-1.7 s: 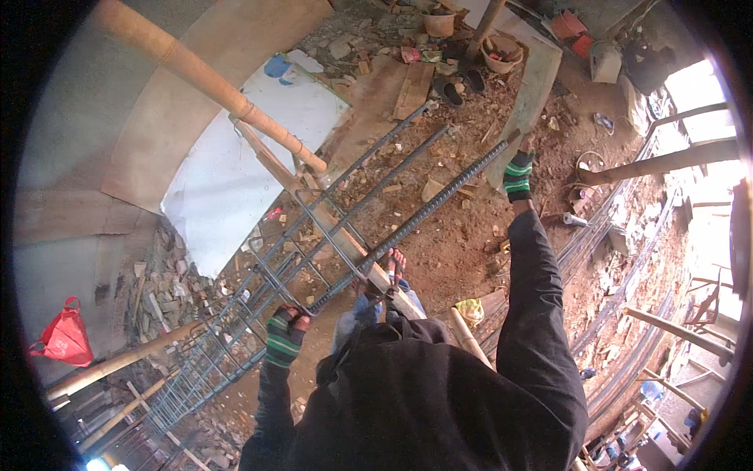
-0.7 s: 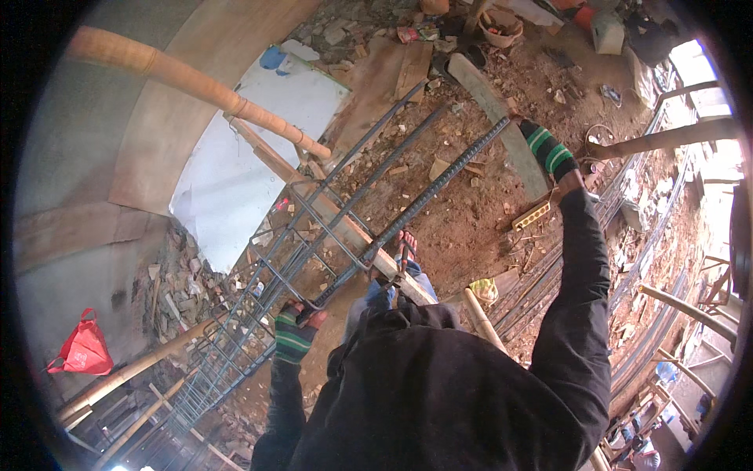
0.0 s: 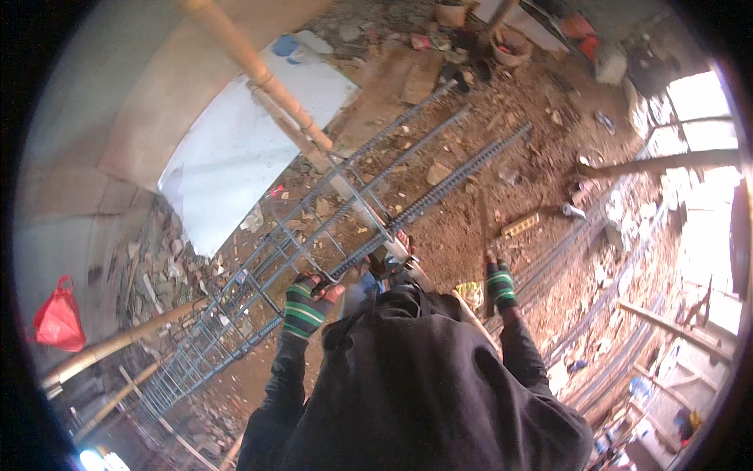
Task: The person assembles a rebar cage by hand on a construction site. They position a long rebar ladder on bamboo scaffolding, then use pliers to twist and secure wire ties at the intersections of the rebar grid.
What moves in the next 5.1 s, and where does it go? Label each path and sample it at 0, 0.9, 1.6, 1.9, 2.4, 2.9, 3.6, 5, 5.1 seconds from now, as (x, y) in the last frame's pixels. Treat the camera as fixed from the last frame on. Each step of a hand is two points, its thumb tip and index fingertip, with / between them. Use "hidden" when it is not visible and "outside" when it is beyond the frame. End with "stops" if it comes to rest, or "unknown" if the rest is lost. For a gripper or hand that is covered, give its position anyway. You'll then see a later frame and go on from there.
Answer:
thin plywood strip: (485, 230) (471, 254) (415, 154) (424, 156) stops
long ribbed rebar rod: (353, 259) (358, 251) (355, 260) (359, 256) (361, 253) (372, 242) (379, 235) stops
left hand: (341, 289)/(327, 284) (340, 285)/(325, 279) (343, 288)/(326, 283) (346, 285)/(326, 278) (346, 284)/(321, 273) (371, 248)/(360, 235) (381, 243)/(381, 234) stops
right hand: (486, 255)/(488, 261) (464, 293)/(485, 286) (440, 205)/(457, 195) (430, 229)/(431, 246) (401, 217)/(406, 239) (401, 219)/(400, 239) (396, 219)/(388, 227) (390, 226)/(388, 225) (390, 227)/(389, 227)

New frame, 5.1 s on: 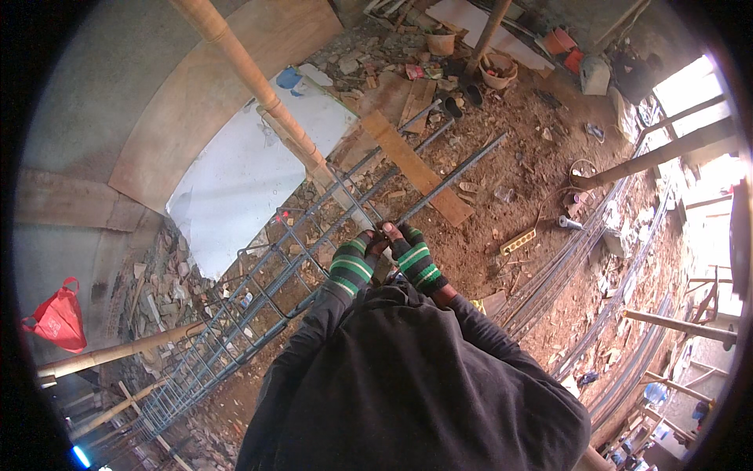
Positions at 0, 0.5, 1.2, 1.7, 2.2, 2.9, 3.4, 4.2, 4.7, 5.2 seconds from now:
thin plywood strip: (415, 167) (415, 167) (415, 167) (415, 167) (415, 167) (415, 167) (415, 167) (415, 167) (415, 170) (429, 154)
right hand: (386, 231)/(385, 233) (390, 228)/(385, 235) (415, 242)/(413, 236) (416, 247)/(412, 234) (421, 255)/(417, 239) (401, 255)/(400, 246) (401, 258)/(401, 254) (421, 267)/(417, 251) (445, 215)/(461, 198) (445, 209)/(452, 192)

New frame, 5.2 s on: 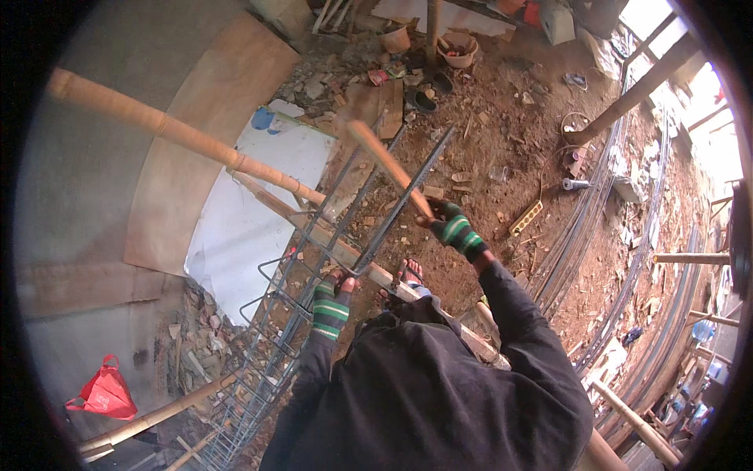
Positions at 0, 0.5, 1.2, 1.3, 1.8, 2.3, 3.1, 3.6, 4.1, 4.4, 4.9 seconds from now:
thin plywood strip: (392, 168) (485, 148) (423, 127) (424, 128) (427, 122) (426, 131) (426, 130) (433, 118) (447, 116) (469, 110) (371, 176)
right hand: (420, 221)/(426, 199) (503, 170)/(497, 159) (466, 140)/(459, 136) (465, 139)/(458, 135) (458, 134)/(450, 132) (459, 144)/(451, 143) (460, 144)/(452, 141) (468, 145)/(459, 134) (492, 156)/(475, 134) (492, 151)/(488, 135) (414, 216)/(413, 194)

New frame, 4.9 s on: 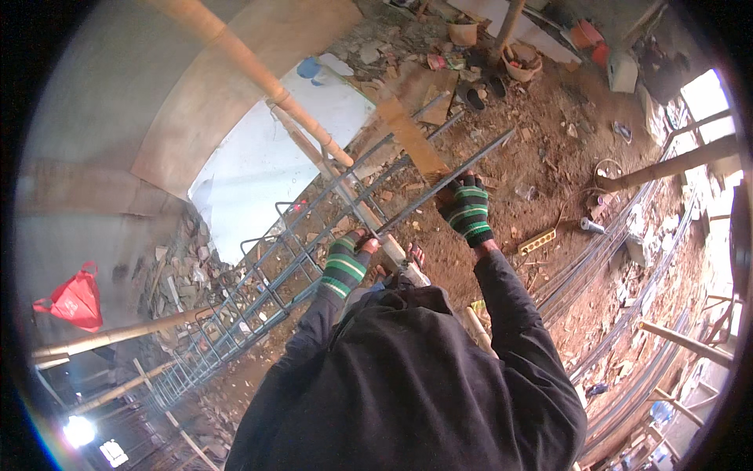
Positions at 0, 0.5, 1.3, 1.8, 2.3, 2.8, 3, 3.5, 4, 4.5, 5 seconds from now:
long ribbed rebar rod: (379, 232) (381, 232) (384, 229) (387, 228) (389, 220) (383, 228) stops
thin tie wire: hidden hidden (392, 243) (400, 239) (382, 216) (383, 228) (383, 229) (394, 233) (394, 237) (397, 231) (393, 236)
left hand: (375, 240)/(370, 242) (376, 241)/(367, 233) (387, 232)/(382, 236) (393, 234)/(385, 235) (391, 234)/(381, 227) (390, 238)/(382, 232) (389, 237)/(381, 231) (393, 237)/(383, 233) (385, 237)/(380, 232) (388, 234)/(381, 234) (391, 241)/(384, 240)
right hand: (445, 201)/(450, 180) (447, 257)/(442, 244) (387, 244)/(396, 241) (406, 254)/(404, 245) (378, 225)/(382, 212) (387, 235)/(386, 225) (387, 236)/(386, 228) (403, 244)/(405, 240) (407, 240)/(408, 241) (408, 235)/(408, 232) (406, 239)/(407, 238)

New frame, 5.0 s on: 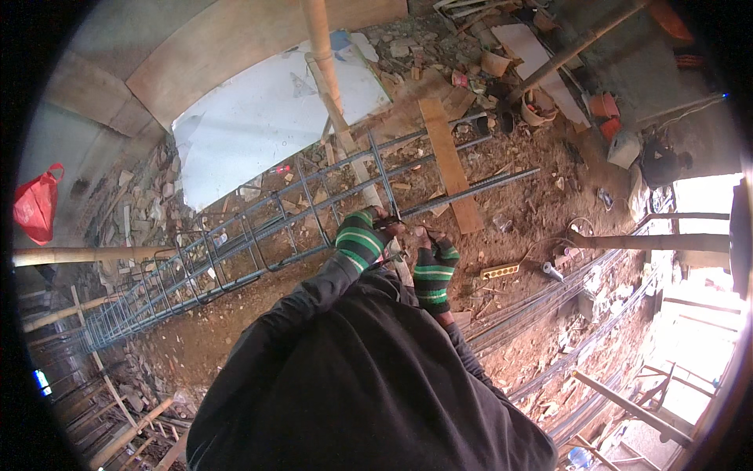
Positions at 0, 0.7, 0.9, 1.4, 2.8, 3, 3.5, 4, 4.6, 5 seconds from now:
left hand: (401, 229)/(390, 226) (398, 231)/(385, 225) (400, 231)/(386, 228) (402, 231)/(386, 227) (402, 231)/(391, 229) (403, 218)/(390, 228) stops
right hand: (420, 231)/(419, 230) (415, 222)/(411, 223) (400, 220)/(399, 214) (413, 218)/(413, 221) (407, 233)/(416, 233) (411, 232)/(416, 233) (413, 238)/(415, 231) (403, 244)/(410, 233) (412, 225)/(407, 232) (416, 247)/(408, 247)

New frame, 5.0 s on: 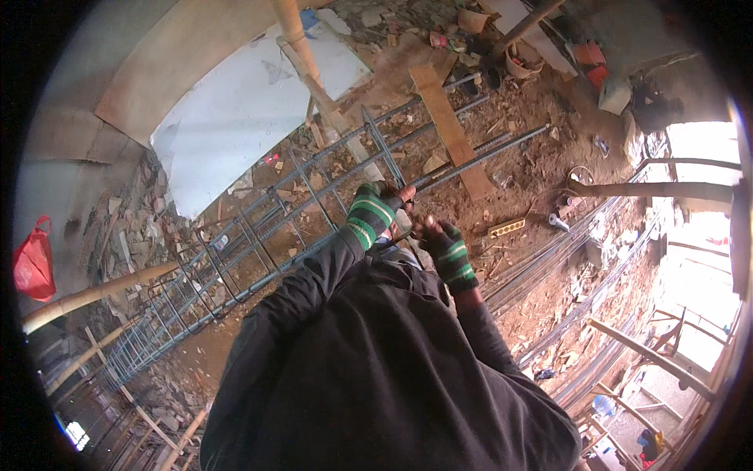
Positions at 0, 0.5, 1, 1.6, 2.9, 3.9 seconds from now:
metal pliers: (400, 238) (400, 238) (423, 246) (483, 220) (440, 230) (438, 225)
right hand: (428, 220)/(419, 221) (418, 228)/(413, 217) (428, 248)/(432, 241) (470, 249)/(467, 235) (448, 242)/(438, 232) (460, 257)/(457, 243)

